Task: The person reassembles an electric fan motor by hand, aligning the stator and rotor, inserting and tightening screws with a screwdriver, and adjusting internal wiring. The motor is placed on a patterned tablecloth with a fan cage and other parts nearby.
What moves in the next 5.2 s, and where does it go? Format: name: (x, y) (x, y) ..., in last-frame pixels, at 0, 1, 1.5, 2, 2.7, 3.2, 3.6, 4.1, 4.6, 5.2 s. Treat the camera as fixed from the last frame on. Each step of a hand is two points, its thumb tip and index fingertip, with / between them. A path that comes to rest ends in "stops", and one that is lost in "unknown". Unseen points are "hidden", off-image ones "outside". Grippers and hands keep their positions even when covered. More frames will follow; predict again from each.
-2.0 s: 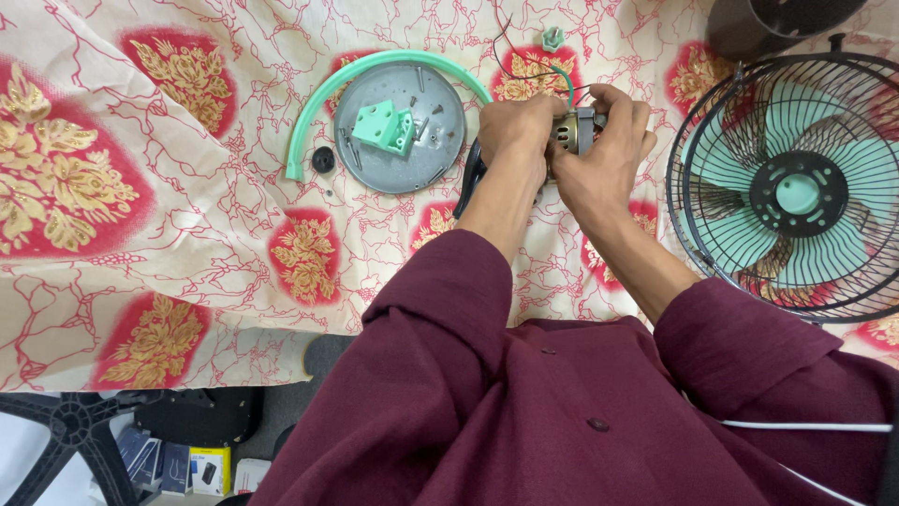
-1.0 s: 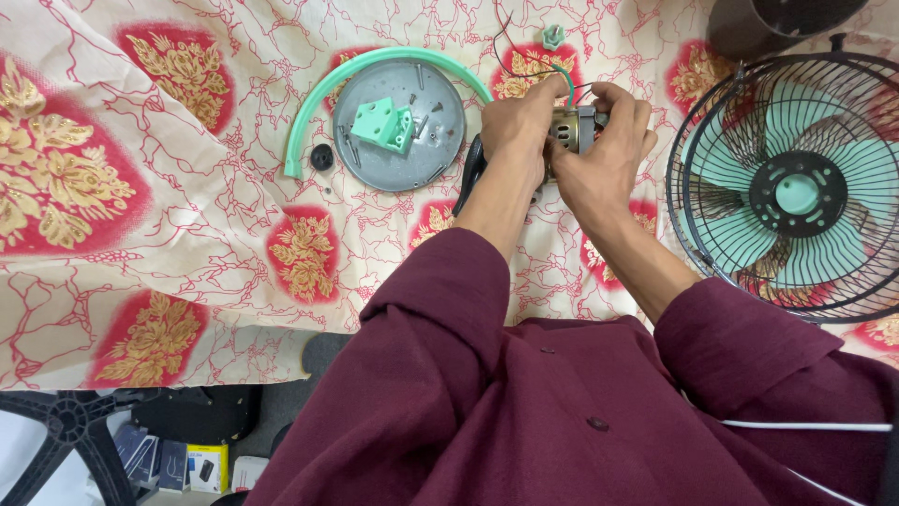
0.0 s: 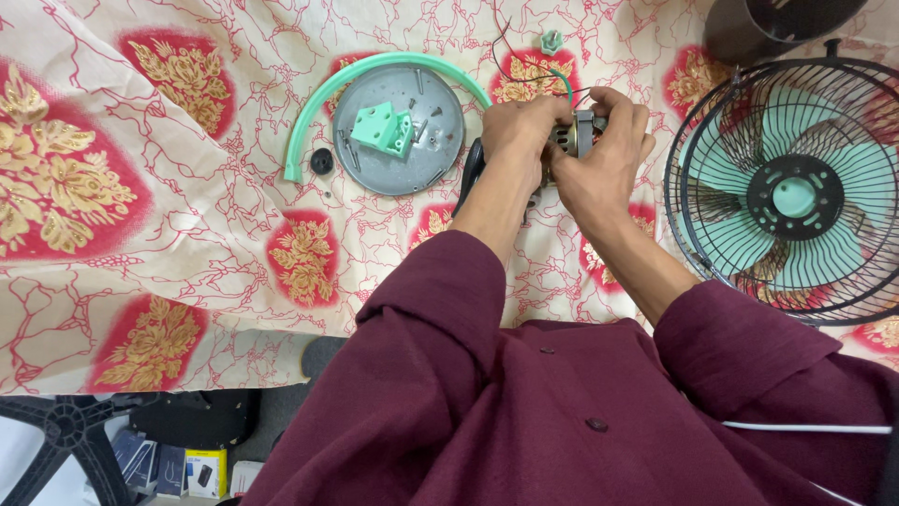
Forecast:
long thin metal bolt: (421, 132) (421, 132) (421, 132) (421, 132) (421, 132) (421, 132) hidden hidden hidden (597, 178)
left hand: (566, 110)/(552, 121) (567, 102)/(549, 115) (564, 99)/(550, 119) (559, 100)/(551, 119) (564, 103)/(551, 116) (511, 115)/(498, 118) (430, 141)/(422, 124) (417, 137)/(416, 138) (559, 155)/(574, 146) (590, 183)/(593, 165)
right hand: (550, 148)/(598, 95) (555, 149)/(596, 93) (553, 150)/(596, 95) (553, 144)/(596, 88) (560, 144)/(593, 91) (542, 146)/(600, 88) (567, 188)/(636, 123) (572, 202)/(642, 140) (612, 165)/(612, 161) (619, 172)/(615, 175)

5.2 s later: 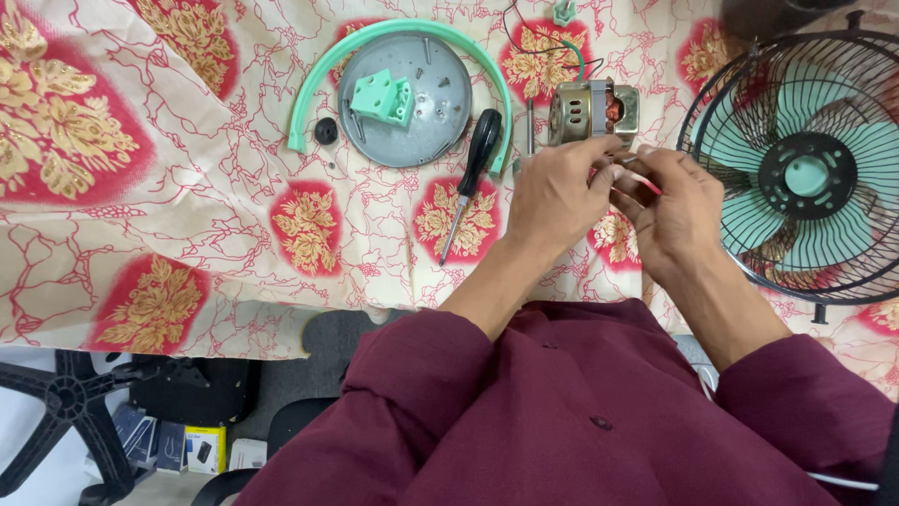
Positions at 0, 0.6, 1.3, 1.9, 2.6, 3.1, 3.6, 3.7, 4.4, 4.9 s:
metal fan motor with wires: (594, 112) (608, 109) (609, 107) (620, 114) (611, 119) stops
left hand: (610, 163)/(614, 143) (597, 150)/(633, 75) (591, 154)/(629, 107) (591, 161)/(627, 107) (566, 156)/(641, 113) (577, 156)/(631, 126) (575, 157)/(630, 127) (579, 157)/(630, 129) (587, 161)/(630, 128) (578, 158)/(628, 127)
right hand: (641, 152)/(637, 155) (636, 159)/(639, 135) (633, 158)/(637, 135) (641, 161)/(644, 142) (653, 159)/(654, 142) (646, 156)/(648, 139) (642, 153)/(688, 126) (636, 153)/(684, 125) (629, 158)/(669, 125) (635, 150)/(665, 83)

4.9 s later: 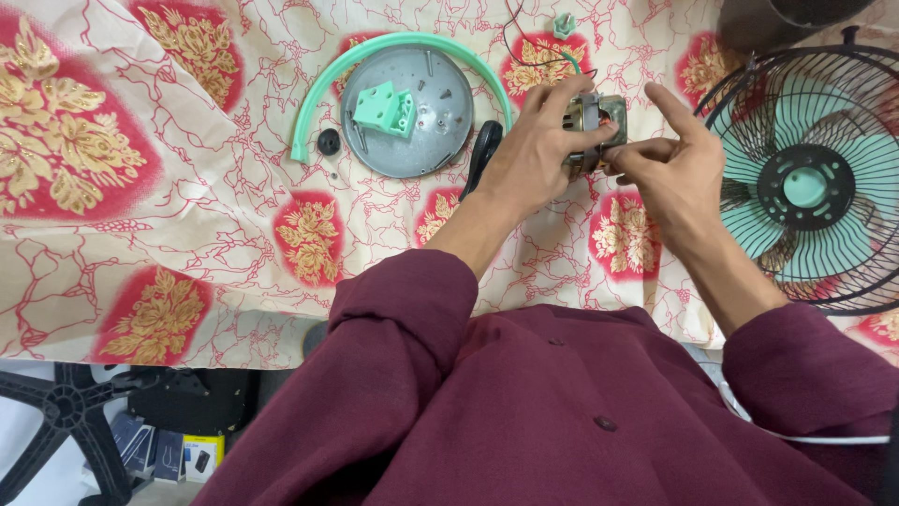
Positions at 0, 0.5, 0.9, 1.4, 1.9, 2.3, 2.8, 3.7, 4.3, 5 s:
left hand: (567, 164)/(613, 133) (571, 161)/(611, 134) (570, 161)/(613, 134) (568, 165)/(611, 137) (562, 170)/(614, 128) (441, 141)/(440, 122) (412, 165)/(395, 160) (540, 152)/(541, 152) (555, 141)/(551, 144) (553, 142)/(548, 149)
right hand: (620, 155)/(647, 91) (620, 142)/(617, 93) (615, 147)/(604, 95) (610, 161)/(613, 90) (607, 158)/(608, 96) (603, 159)/(608, 93) (603, 158)/(604, 96) (597, 159)/(601, 95) stops

